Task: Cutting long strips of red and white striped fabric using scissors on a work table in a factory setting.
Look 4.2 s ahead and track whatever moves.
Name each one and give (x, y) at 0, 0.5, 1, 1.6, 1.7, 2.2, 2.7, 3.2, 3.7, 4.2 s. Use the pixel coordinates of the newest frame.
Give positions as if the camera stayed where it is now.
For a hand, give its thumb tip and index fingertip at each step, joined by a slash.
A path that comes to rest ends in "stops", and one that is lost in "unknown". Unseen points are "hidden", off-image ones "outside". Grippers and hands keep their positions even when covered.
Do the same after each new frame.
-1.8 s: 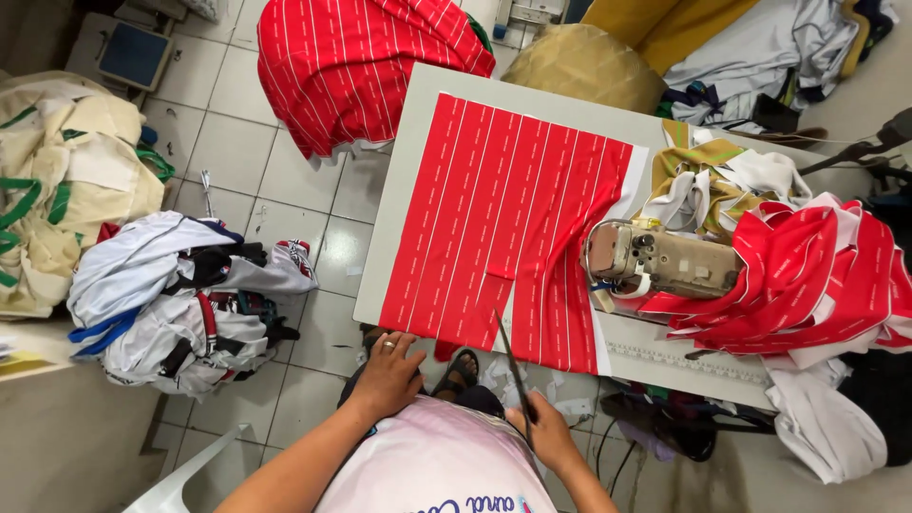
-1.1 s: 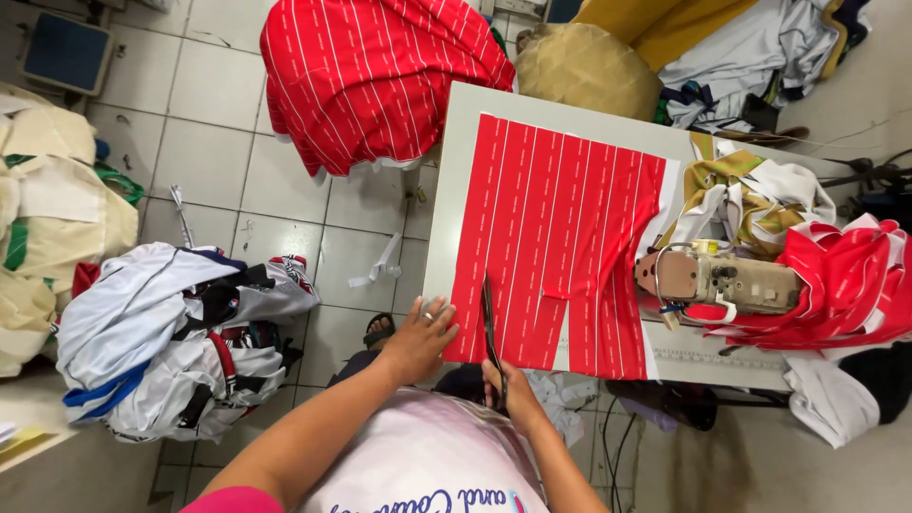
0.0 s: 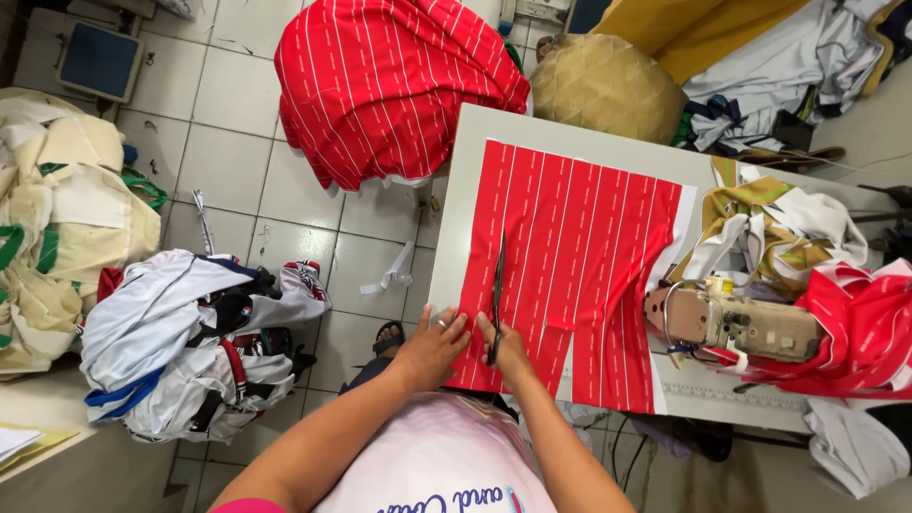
large black scissors: (497, 299) (505, 261) (507, 231) (514, 206) (514, 198) (530, 372) (516, 362) (520, 334) (529, 297) (535, 266)
left hand: (453, 373)/(468, 335) (453, 369)/(468, 335) (452, 358)/(466, 332) (451, 357)/(466, 332) (451, 359)/(465, 332) (463, 376)/(485, 346) (456, 385)/(481, 353) stops
right hand: (477, 313)/(484, 337) (484, 275)/(494, 299) (485, 246)/(500, 268) (489, 219)/(505, 243) (491, 211)/(508, 233) (528, 398)/(538, 422) (500, 376)/(504, 397) (498, 352)/(507, 374) (508, 312)/(514, 337) (515, 278)/(523, 303)

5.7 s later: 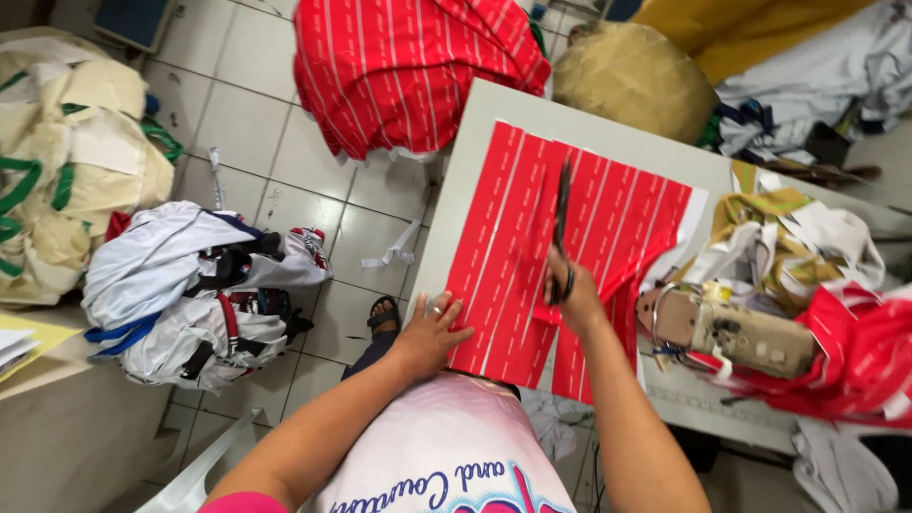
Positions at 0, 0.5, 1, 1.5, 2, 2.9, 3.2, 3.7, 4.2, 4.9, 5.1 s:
large black scissors: (560, 231) (534, 389) (524, 351) (531, 326) (543, 293) (563, 241) (568, 225) (579, 203) (569, 265) (567, 330) (557, 375)
left hand: (445, 362)/(470, 331) (469, 358)/(503, 337) (467, 366)/(496, 341) (467, 366)/(496, 341) (468, 368)/(496, 343) (469, 359)/(499, 341) (471, 359)/(499, 339) (600, 421)/(599, 371) (708, 381)/(716, 324) (594, 245)/(615, 230) (628, 442)/(664, 415)
right hand: (550, 252)/(548, 276) (526, 413)/(532, 436) (502, 371)/(507, 394) (507, 336)/(514, 362) (516, 308)/(524, 332) (539, 251)/(549, 276) (546, 231)/(552, 260) (557, 213)/(569, 236) (559, 283)/(552, 307) (550, 356)/(550, 373) (544, 400)/(546, 420)

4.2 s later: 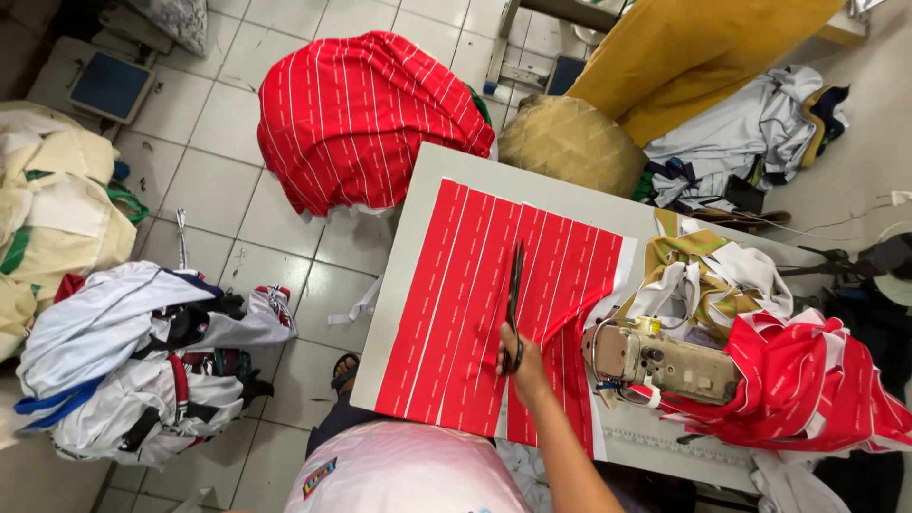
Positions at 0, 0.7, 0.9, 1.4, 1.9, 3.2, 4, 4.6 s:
large black scissors: (513, 306) (512, 368) (508, 416) (508, 452) (509, 402) (519, 357) (531, 306) (536, 271)
left hand: (574, 383)/(584, 334) (524, 283)/(543, 269) (551, 467)/(585, 438) outside (494, 417)/(486, 364) (470, 402)/(482, 367) stops
right hand: (503, 324)/(500, 348) (496, 395)/(499, 414) (495, 443)/(499, 465) (499, 479)/(498, 505) (488, 413)/(491, 437) (494, 369)/(503, 395) (508, 319)/(520, 343) (515, 279)/(524, 305)

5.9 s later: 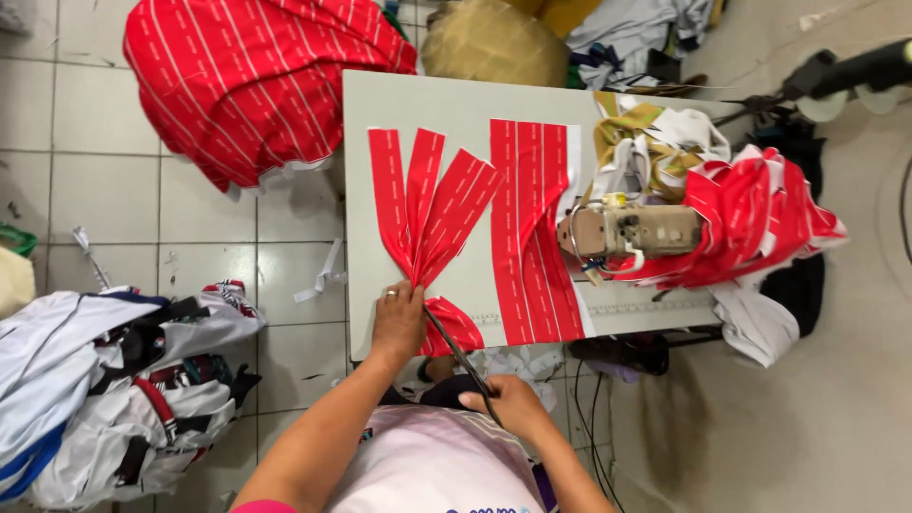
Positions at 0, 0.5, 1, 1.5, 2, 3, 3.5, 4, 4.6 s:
large black scissors: (465, 363) (629, 377) (721, 415) (690, 421) (630, 412) (527, 379) (518, 388) (504, 400) (454, 404)
red striped fabric panel: (533, 231) (533, 231) (533, 231) (533, 231) (533, 231) (464, 213) (463, 164) (449, 201) (447, 213)
bunch of red fabric strips: (425, 242) (524, 305) (705, 294) (783, 187) (739, 215) hidden hidden hidden hidden
left hand: (421, 314)/(419, 291) (609, 336)/(617, 340) (811, 308)/(814, 303) (897, 193)/outside (536, 173)/(537, 152) (465, 174)/(464, 101) (478, 288)/(492, 238) (427, 333)/(456, 288) (391, 398)/(394, 346)
right hand: (463, 398)/(486, 407) (606, 418)/(608, 426) (692, 443)/(693, 458) (667, 448)/(672, 462) (619, 451)/(652, 465) (520, 410)/(535, 430) (507, 421)/(530, 442) (506, 435)/(512, 449) (456, 425)/(460, 445)

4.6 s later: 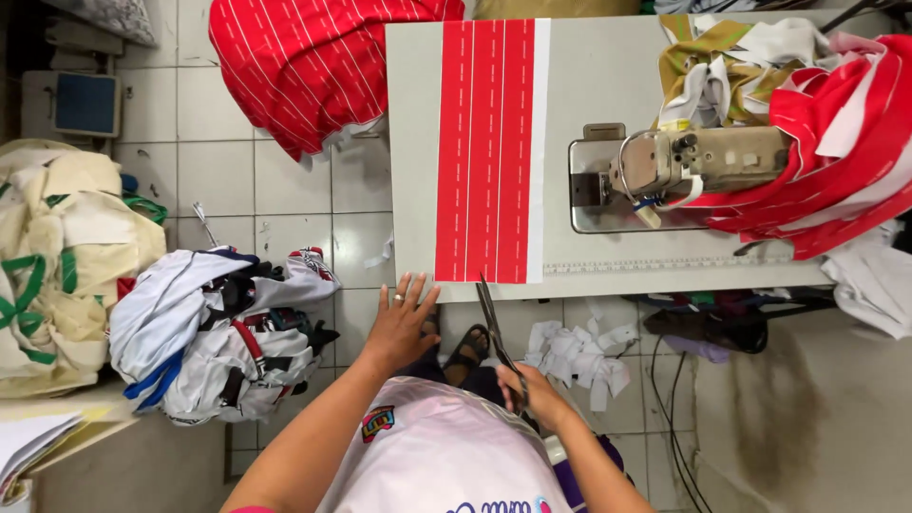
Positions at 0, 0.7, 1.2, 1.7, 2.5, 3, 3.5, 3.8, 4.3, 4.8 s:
large black scissors: (497, 346) (470, 326) (469, 275) (471, 232) (468, 154) (466, 123) (507, 332) (502, 334) (491, 315) (492, 260)
red striped fabric panel: (490, 154) (483, 151) (485, 151) (483, 142) (488, 136) (490, 133) (484, 144) stops
left hand: (437, 338)/(439, 288) (416, 325)/(435, 282) (416, 320)/(436, 282) (424, 308)/(439, 280) (420, 280)/(441, 278) (413, 275)/(438, 275) (438, 293)/(460, 259) (447, 315)/(466, 275) (442, 316)/(466, 279) (439, 314)/(464, 278)
right hand: (498, 366)/(503, 387) (450, 344)/(460, 364) (446, 293)/(458, 316) (450, 255)/(467, 277) (445, 176)/(465, 194) (444, 145)/(465, 160) (501, 364)/(516, 379) (491, 359)/(499, 380) (469, 339)/(482, 356) (466, 277)/(478, 301)

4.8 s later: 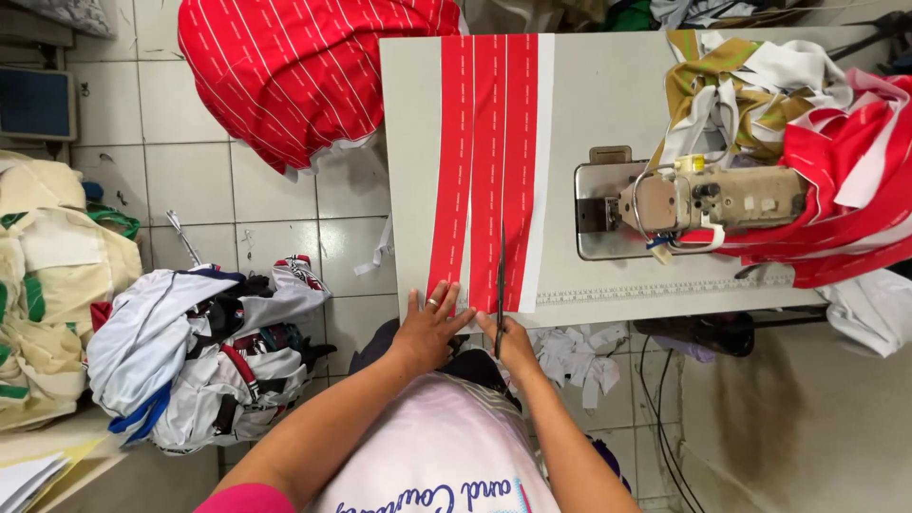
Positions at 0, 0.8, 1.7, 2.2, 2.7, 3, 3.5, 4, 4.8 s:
large black scissors: (500, 292) (505, 217) (508, 156) (536, 319) (529, 358) (522, 351) (529, 311) (530, 267) (535, 209)
left hand: (447, 349)/(472, 310) (452, 322)/(471, 312) (449, 301)/(466, 302) (466, 320)/(483, 293) (478, 348)/(499, 307) (477, 349)/(499, 309) (474, 346)/(497, 308) (472, 345)/(497, 311) (473, 316)/(494, 308)
right hand: (474, 311)/(487, 334) (474, 229)/(491, 257) (482, 175)/(500, 198) (534, 350)/(543, 370) (512, 384)/(518, 401) (501, 381)/(514, 398) (497, 331)/(516, 352) (496, 290)/(518, 315) (508, 235)/(525, 256)

